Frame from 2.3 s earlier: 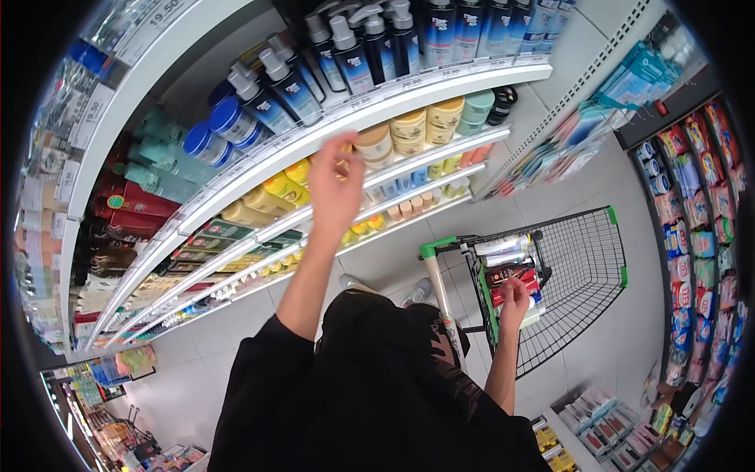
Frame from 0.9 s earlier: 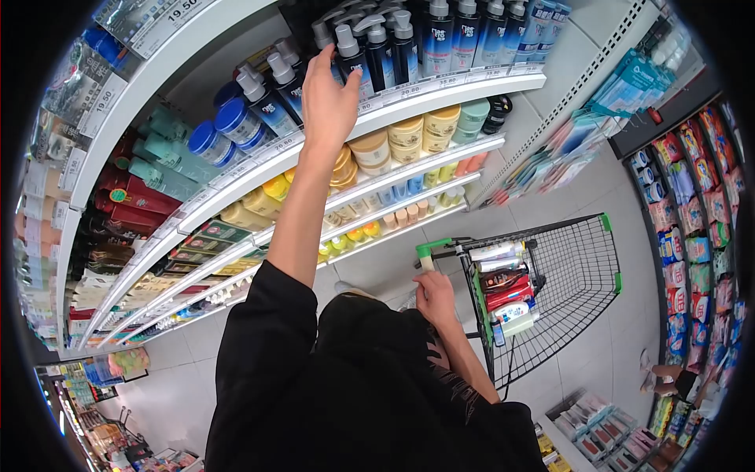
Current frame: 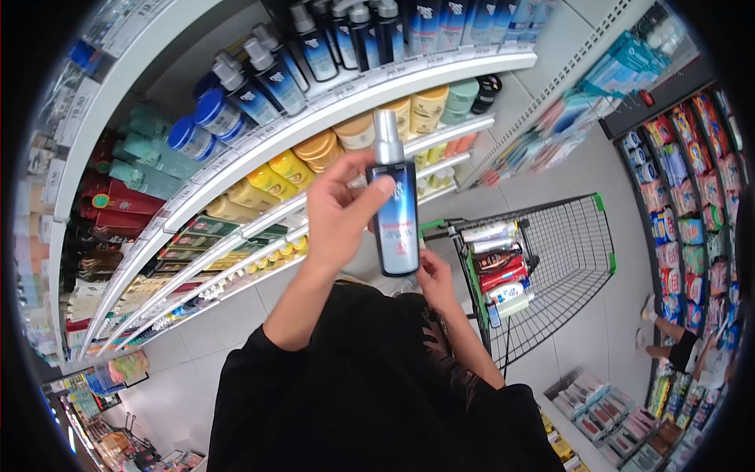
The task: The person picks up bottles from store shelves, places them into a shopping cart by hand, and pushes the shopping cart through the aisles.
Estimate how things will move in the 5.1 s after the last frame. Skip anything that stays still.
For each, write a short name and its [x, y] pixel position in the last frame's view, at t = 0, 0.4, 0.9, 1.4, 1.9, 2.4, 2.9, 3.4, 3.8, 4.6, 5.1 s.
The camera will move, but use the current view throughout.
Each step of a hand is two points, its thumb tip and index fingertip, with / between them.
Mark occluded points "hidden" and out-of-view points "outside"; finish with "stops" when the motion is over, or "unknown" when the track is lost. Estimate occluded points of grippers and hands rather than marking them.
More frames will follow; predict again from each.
black and blue spray bottle with silver cap: [394, 206] [435, 260] [443, 267] [445, 257] [427, 252] [429, 260] [440, 257] [480, 265] [511, 285] [505, 294] [479, 280]
wire shopping cart with green trim: [531, 274] [534, 272] [534, 272] [534, 272] [534, 272] [534, 272] [534, 272] [534, 272] [537, 268] [547, 269] [543, 258]
left hand: [388, 180]/[380, 155] [431, 239]/[428, 227] [435, 242]/[438, 228] [440, 255]/[439, 227] [428, 254]/[441, 250] [431, 258]/[446, 261] [429, 256]/[448, 249] [443, 279]/[458, 263] [443, 290]/[446, 279] [445, 269]/[442, 267] [449, 267]/[444, 266]
right hand: [412, 265]/[410, 260] [464, 252]/[414, 253] [469, 253]/[427, 266] [466, 256]/[438, 237] [470, 278]/[460, 252] [474, 281]/[462, 263] [476, 280]/[474, 249] [479, 271]/[476, 247] [509, 285]/[507, 281] [500, 304]/[496, 301] [486, 299]/[487, 296]

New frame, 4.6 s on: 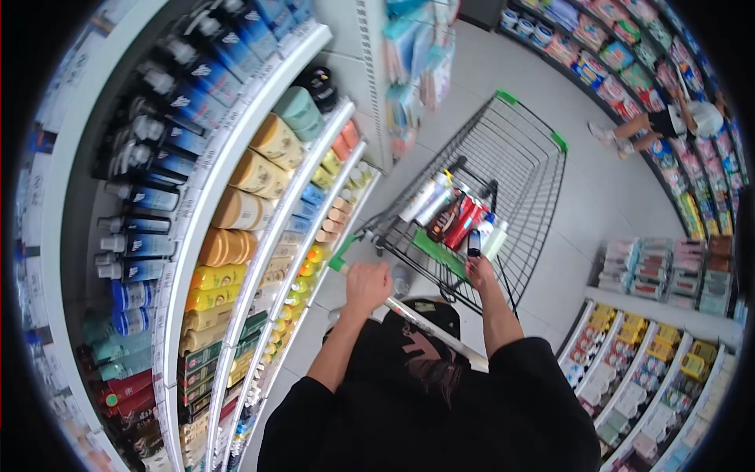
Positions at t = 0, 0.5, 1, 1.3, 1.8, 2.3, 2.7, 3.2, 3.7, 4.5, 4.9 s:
wire shopping cart with green trim: [481, 206] [468, 201] [466, 199] [476, 191] [498, 186] [505, 163] [521, 156] [562, 168] [612, 200] [639, 216] [648, 210]
left hand: [386, 272]/[383, 272] [387, 270]/[383, 271] [391, 268]/[383, 276] [398, 267]/[394, 265] [417, 251]/[408, 223] [428, 225]/[419, 199] [438, 202]/[433, 178] [480, 181]/[479, 161] [539, 186]/[539, 166] [581, 173]/[583, 160] [600, 151]/[603, 146]
right hand: [476, 254]/[471, 253] [460, 259]/[459, 255] [459, 261]/[456, 257] [485, 279]/[483, 273] [518, 285]/[514, 290] [524, 269]/[523, 275] [528, 268]/[527, 270] [547, 266]/[543, 271] [585, 271]/[580, 275] [606, 272]/[601, 274] [606, 252]/[601, 254]

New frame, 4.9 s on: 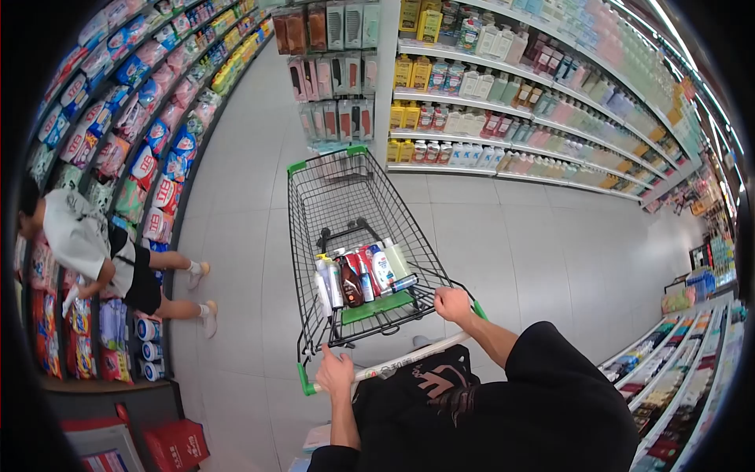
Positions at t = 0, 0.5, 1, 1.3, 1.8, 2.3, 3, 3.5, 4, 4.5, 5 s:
wire shopping cart with green trim: [355, 249] [357, 228] [368, 198] [376, 183] [391, 166] [392, 150] [383, 133] [378, 122] [387, 116] [388, 104] [400, 108]
left hand: [342, 356]/[323, 344] [302, 316]/[293, 302] [294, 265]/[289, 256] [298, 242]/[293, 237] [302, 205]/[300, 200] [306, 172]/[305, 168] [307, 144]/[307, 142] [313, 130]/[312, 130] [332, 120]/[332, 120] [339, 109]/[340, 110] [349, 108]/[349, 111]
right hand: [438, 296]/[439, 298] [419, 297]/[422, 301] [411, 282]/[412, 286] [405, 270]/[407, 273] [399, 246]/[400, 249] [386, 224]/[386, 228] [366, 202]/[366, 207] [363, 188]/[364, 193] [379, 176]/[380, 183] [362, 163]/[369, 164] [364, 169]/[365, 177]

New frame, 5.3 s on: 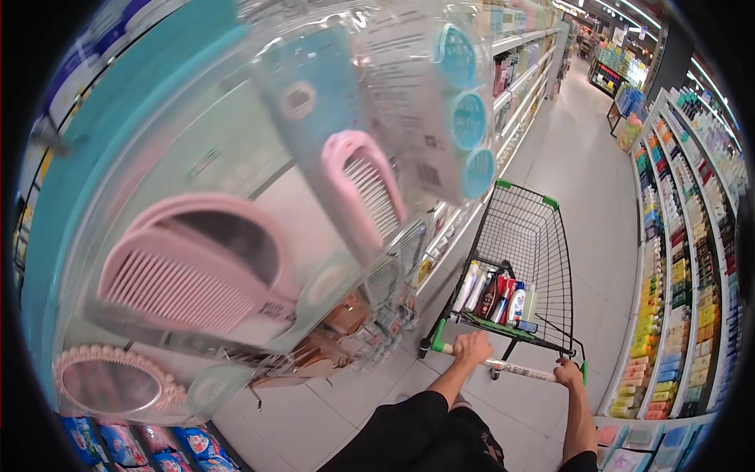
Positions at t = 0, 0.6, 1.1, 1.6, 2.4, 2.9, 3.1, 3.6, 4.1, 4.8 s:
wire shopping cart with green trim: [516, 276] [527, 248] [537, 231] [541, 214] [541, 187] [542, 177] [545, 174] [548, 166] [556, 162] [576, 166]
left hand: [486, 345]/[479, 344] [495, 306]/[485, 309] [506, 283]/[499, 286] [510, 253]/[505, 255] [517, 220]/[511, 222] [522, 207]/[517, 211] [521, 202]/[516, 206] [522, 189]/[517, 193] [527, 185]/[522, 181] [565, 201]/[557, 194]
right hand: [557, 371]/[559, 361] [567, 326]/[568, 333] [579, 301]/[579, 306] [581, 276]/[581, 280] [581, 248]/[581, 253] [583, 234]/[584, 240] [583, 230]/[584, 237] [582, 217]/[583, 221] [588, 206]/[589, 208] [616, 207]/[616, 207]

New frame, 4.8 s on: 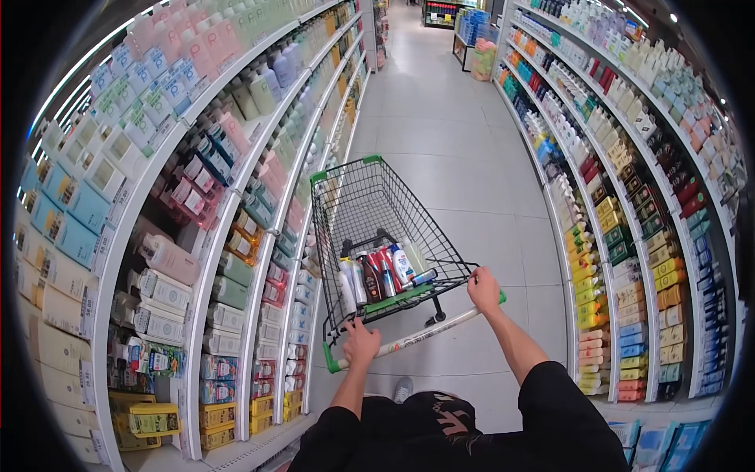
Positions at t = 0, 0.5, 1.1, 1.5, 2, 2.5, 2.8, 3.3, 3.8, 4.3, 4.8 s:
wire shopping cart with green trim: [377, 248] [404, 256] [440, 284] [459, 311] [474, 359] [485, 390] [493, 400] [502, 408] [504, 407] [501, 408] [498, 406]
left hand: [372, 331]/[358, 321] [404, 345]/[386, 327] [413, 366]/[403, 350] [408, 378]/[403, 365] [412, 410]/[407, 396] [416, 441]/[411, 428] [421, 452]/[416, 439] [430, 458]/[427, 447] stops
right hand: [473, 278]/[474, 277] [502, 289]/[502, 288] [521, 343]/[521, 341] [513, 388]/[512, 386] [499, 453]/[504, 449] outside outside outside stops

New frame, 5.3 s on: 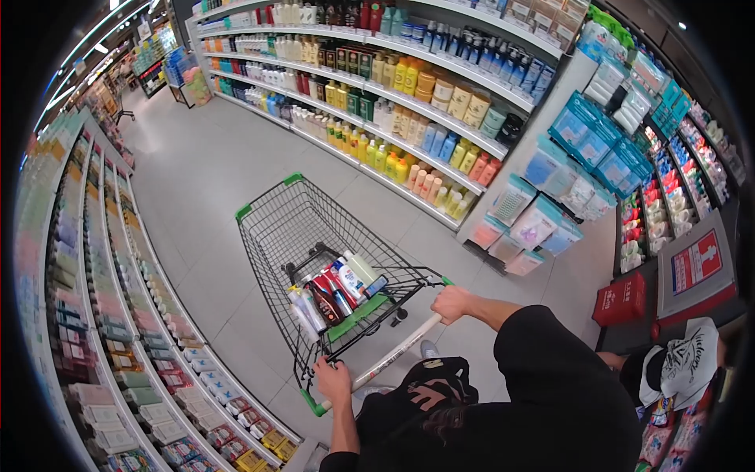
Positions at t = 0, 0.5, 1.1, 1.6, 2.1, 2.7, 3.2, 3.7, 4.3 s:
wire shopping cart with green trim: [317, 271] [341, 252] [373, 225] [364, 207] [350, 185] [336, 164] [330, 152] [330, 132] [330, 117]
left hand: [338, 365]/[327, 358] [364, 342]/[350, 336] [404, 320]/[384, 307] [387, 295]/[368, 282] [375, 263]/[357, 252] [349, 217]/[345, 225] [340, 199]/[337, 206] [335, 176]/[334, 185] [337, 150]/[337, 160]
right hand: [444, 317]/[446, 311] [457, 279]/[457, 274] [468, 246]/[467, 243] [456, 229]/[454, 225] [444, 208]/[443, 204] [432, 187]/[431, 183] [422, 173]/[421, 169] [411, 151]/[409, 147] [401, 127]/[399, 125]

